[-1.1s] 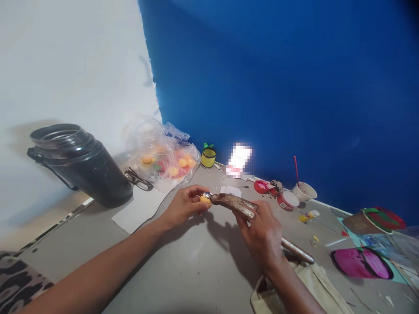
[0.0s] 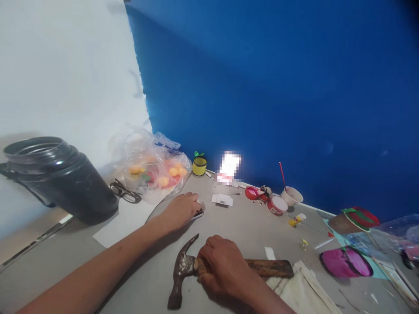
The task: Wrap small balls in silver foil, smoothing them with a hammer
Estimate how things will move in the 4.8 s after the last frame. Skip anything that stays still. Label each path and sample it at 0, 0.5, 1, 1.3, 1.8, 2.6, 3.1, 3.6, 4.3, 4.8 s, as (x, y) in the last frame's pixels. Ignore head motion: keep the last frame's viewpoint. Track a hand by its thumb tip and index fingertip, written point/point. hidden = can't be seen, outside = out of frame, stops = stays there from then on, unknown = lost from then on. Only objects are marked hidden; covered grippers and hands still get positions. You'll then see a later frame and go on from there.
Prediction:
claw hammer with wooden handle: (229, 267) (229, 266) (229, 266) (229, 266) (229, 266) (229, 266) (229, 266) (229, 266) (229, 266) (242, 226)
small yellow ball partly covered in silver foil: (198, 210) (197, 209) (195, 208) (200, 220) (206, 217) (210, 220) (210, 220) (211, 223) (205, 207) (196, 200)
left hand: (195, 209)/(192, 217) (192, 208)/(193, 214) (204, 215)/(205, 216) (214, 227)/(213, 229) (212, 228)/(213, 210) (216, 228)/(214, 214) (215, 229)/(214, 216) (214, 229)/(213, 217) (210, 213)/(208, 199) (202, 205)/(198, 193)
right hand: (204, 277)/(205, 268) (202, 276)/(203, 265) (201, 249)/(205, 243) (211, 233)/(214, 233) (221, 219)/(222, 221) (217, 225)/(218, 226) (217, 226)/(219, 227) (217, 224)/(220, 226) (204, 284)/(209, 256) (234, 225)/(231, 223)

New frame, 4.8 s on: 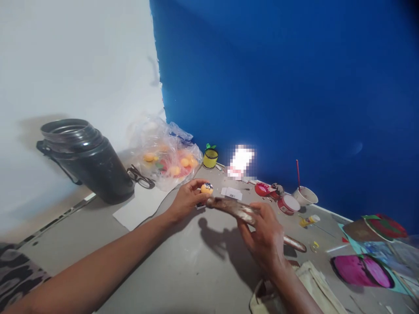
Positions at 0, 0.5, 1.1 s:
claw hammer with wooden handle: (254, 220) (261, 221) (268, 220)
small yellow ball partly covered in silver foil: (207, 190) (212, 199) (212, 194)
left hand: (213, 196)/(209, 184) (218, 206)/(214, 193) (216, 203)/(215, 186)
right hand: (244, 218)/(241, 216) (245, 210)/(245, 209) (249, 204)/(251, 202)

